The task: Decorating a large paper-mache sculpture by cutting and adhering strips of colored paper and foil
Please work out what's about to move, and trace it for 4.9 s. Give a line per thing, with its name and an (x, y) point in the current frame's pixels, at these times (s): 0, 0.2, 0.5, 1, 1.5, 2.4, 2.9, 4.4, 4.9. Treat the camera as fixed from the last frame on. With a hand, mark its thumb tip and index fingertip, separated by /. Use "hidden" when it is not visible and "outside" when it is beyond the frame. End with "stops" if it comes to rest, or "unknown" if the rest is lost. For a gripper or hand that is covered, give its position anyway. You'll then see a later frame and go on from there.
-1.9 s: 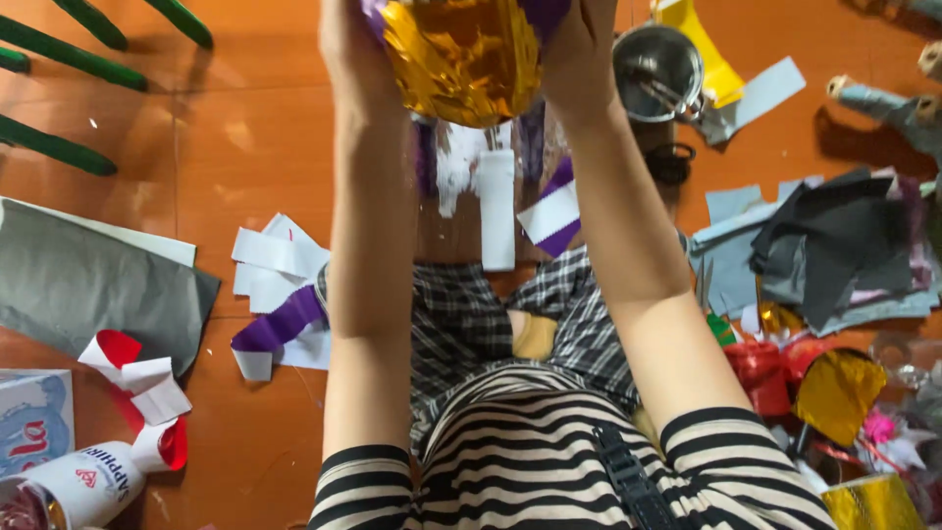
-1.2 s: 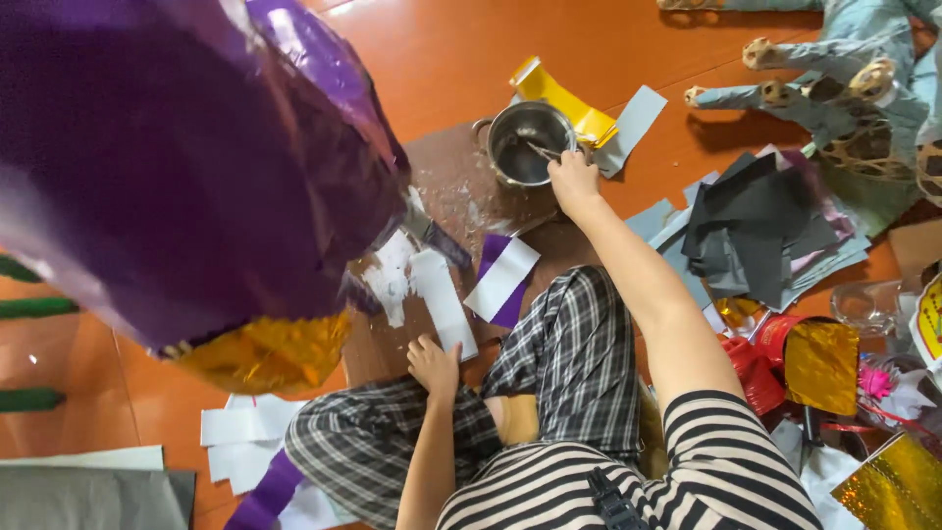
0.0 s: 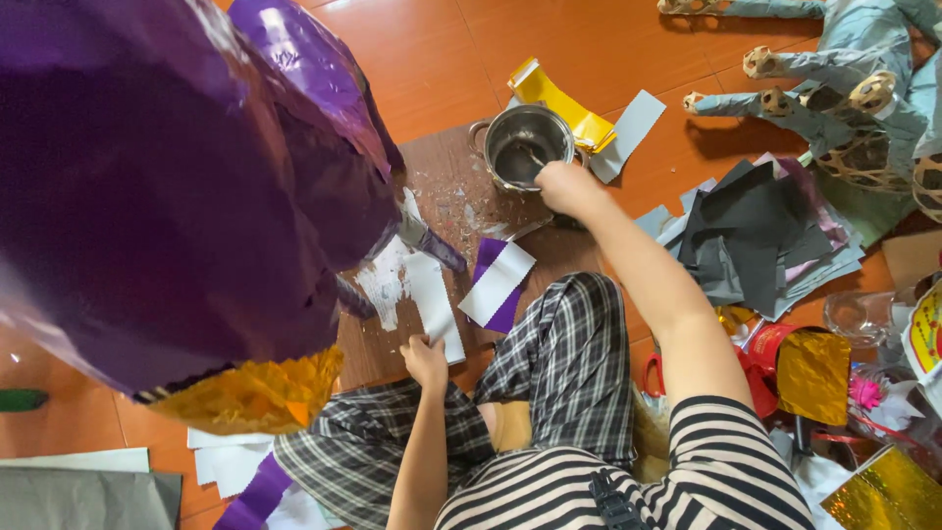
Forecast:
purple paper strip with white back: (434, 306) (430, 301) (435, 301) (426, 304) (427, 306) (422, 304) (419, 298) (393, 330) (410, 383)
thin wooden glue stick: (539, 162) (541, 192) (561, 218) (469, 312) (433, 313) (415, 290) (417, 279) (521, 252) (521, 252)
left hand: (447, 340)/(429, 339) (443, 338)/(428, 337) (435, 337)/(428, 334) (438, 333)/(432, 328) (446, 332)/(448, 334) (433, 329)/(435, 333) (431, 325)/(436, 328) (372, 336)/(388, 331) (406, 370)/(390, 363)
right hand: (547, 186)/(545, 189) (573, 202)/(568, 203) (589, 244)/(579, 239) (514, 331)/(501, 320) (469, 346)/(457, 326) (458, 327)/(443, 305) (461, 313)/(444, 291) (438, 323)/(419, 304) (445, 370)/(435, 377)

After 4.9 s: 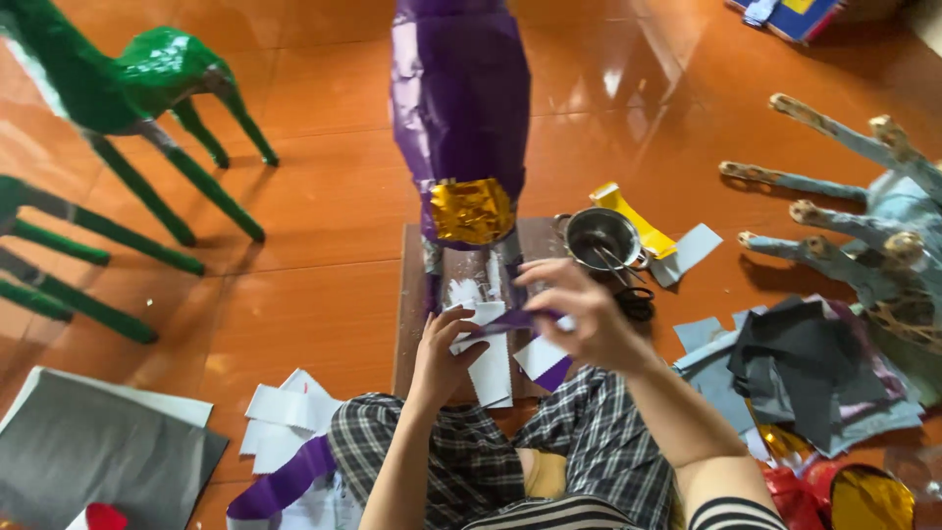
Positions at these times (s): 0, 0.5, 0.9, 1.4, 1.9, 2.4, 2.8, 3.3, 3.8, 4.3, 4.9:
purple paper-mache horse sculpture: (462, 125) (462, 125) (462, 125) (462, 125) (462, 125) (462, 125) (462, 125) (422, 123) (429, 125) (432, 138) (438, 142)
purple paper strip with white back: (505, 321) (468, 174) (442, 169) (432, 175) (429, 178) (425, 174) (426, 176) (429, 175) (436, 170) (442, 177) (447, 176)
left hand: (488, 345)/(479, 333) (322, 173)/(355, 199) (331, 146)/(366, 181) (337, 143)/(373, 176) (344, 142)/(375, 177) (342, 147)/(375, 167) (344, 150)/(374, 164) (401, 158)/(395, 138) (365, 176)/(371, 148) (394, 189)/(382, 141) (387, 185)/(419, 146)
right hand: (533, 317)/(526, 317) (589, 160)/(580, 162) (533, 172)/(519, 174) (500, 183)/(485, 181) (491, 183)/(475, 185) (482, 170)/(457, 174) (481, 168)/(459, 173) (464, 153)/(460, 138) (495, 168)/(492, 125) (492, 172)/(472, 135) (490, 157)/(467, 130)

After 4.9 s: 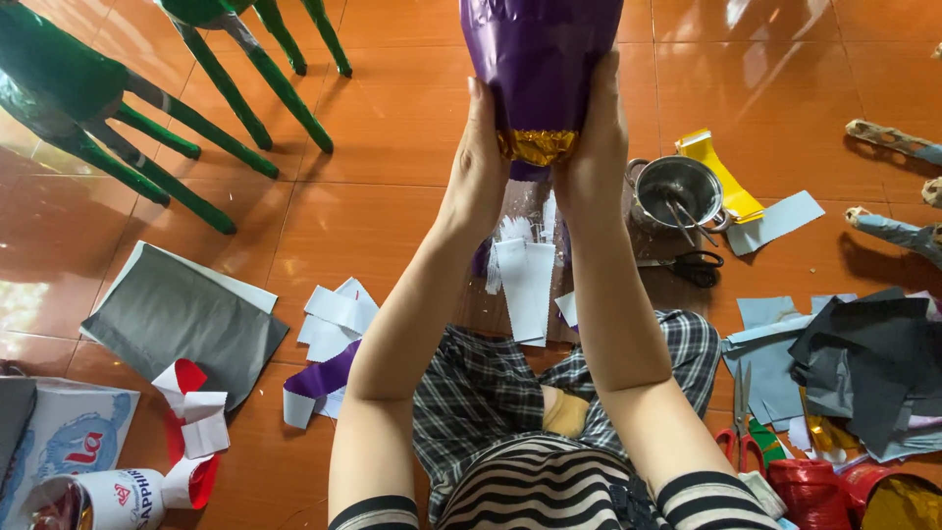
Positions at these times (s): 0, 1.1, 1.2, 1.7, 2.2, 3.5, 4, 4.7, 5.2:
purple paper-mache horse sculpture: (539, 47) (544, 33) (543, 27) (546, 24) (538, 21) (536, 56) (540, 53) (533, 56) (519, 66)
purple paper strip with white back: (540, 91) (544, 92) (543, 90) (545, 93) (535, 90) (536, 109) (537, 109) (528, 108) (515, 123)
left hand: (472, 89)/(514, 52) (498, 110)/(497, 76) (505, 108)/(502, 82) (518, 104)/(499, 76) (509, 103)/(493, 76) (506, 170)/(481, 152) (522, 178)/(472, 97) (483, 173)/(456, 106) (467, 113)/(448, 64)
right hand: (597, 75)/(576, 38) (534, 218)/(529, 178) (518, 220)/(533, 158) (508, 190)/(508, 198) (533, 195)/(540, 174) (537, 175)/(575, 160) (546, 175)/(581, 164) (596, 161)/(595, 127) (573, 137)/(579, 77)

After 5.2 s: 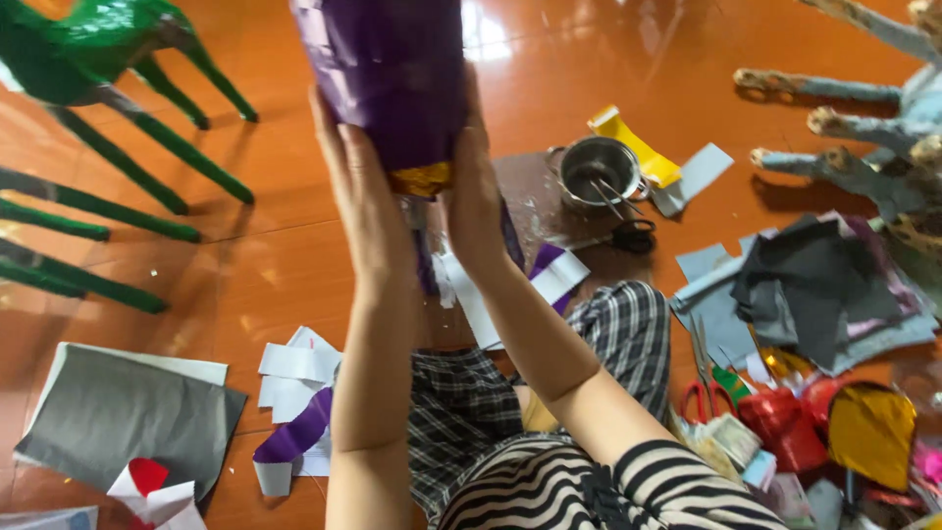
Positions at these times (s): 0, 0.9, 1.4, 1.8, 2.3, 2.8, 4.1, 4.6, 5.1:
purple paper-mache horse sculpture: (395, 74) (394, 83) (396, 76) (397, 78) (396, 84) (396, 84) (277, 140) (449, 180) (458, 197)
purple paper strip with white back: (409, 130) (388, 134) (394, 130) (394, 136) (385, 140) (385, 140) hidden hidden hidden
left hand: (353, 131)/(324, 86) (297, 124)/(323, 67) (310, 127)/(326, 74) (310, 134)/(328, 85) (300, 146)/(340, 119) (490, 268)/(462, 247) (325, 188)/(315, 184) (340, 240)/(361, 229) (379, 267)/(366, 238)
right hand: (466, 132)/(458, 72) (426, 175)/(423, 118) (414, 192)/(409, 131) (461, 173)/(458, 120) (517, 203)/(461, 169) (706, 475)/(621, 529) (625, 314)/(580, 342) (529, 275)/(554, 247) (527, 282)/(535, 270)

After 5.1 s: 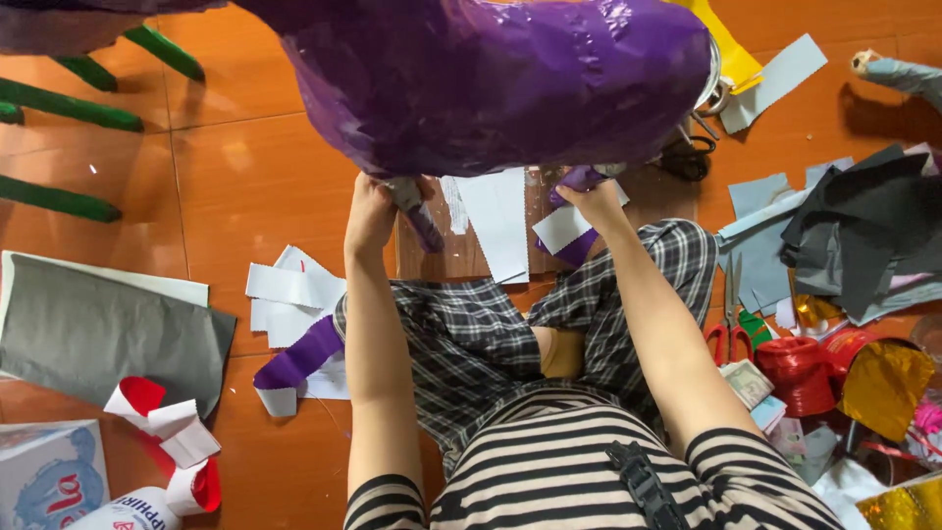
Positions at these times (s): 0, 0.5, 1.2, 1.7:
purple paper-mache horse sculpture: (486, 88) (436, 55) outside (397, 73)
left hand: (385, 181)/(365, 141) (437, 221)/(412, 193) (305, 148)/(264, 121) (273, 366)/(253, 360)
right hand: (555, 190)/(565, 174) (540, 185)/(554, 155) (475, 232)/(481, 211) (507, 239)/(496, 227)

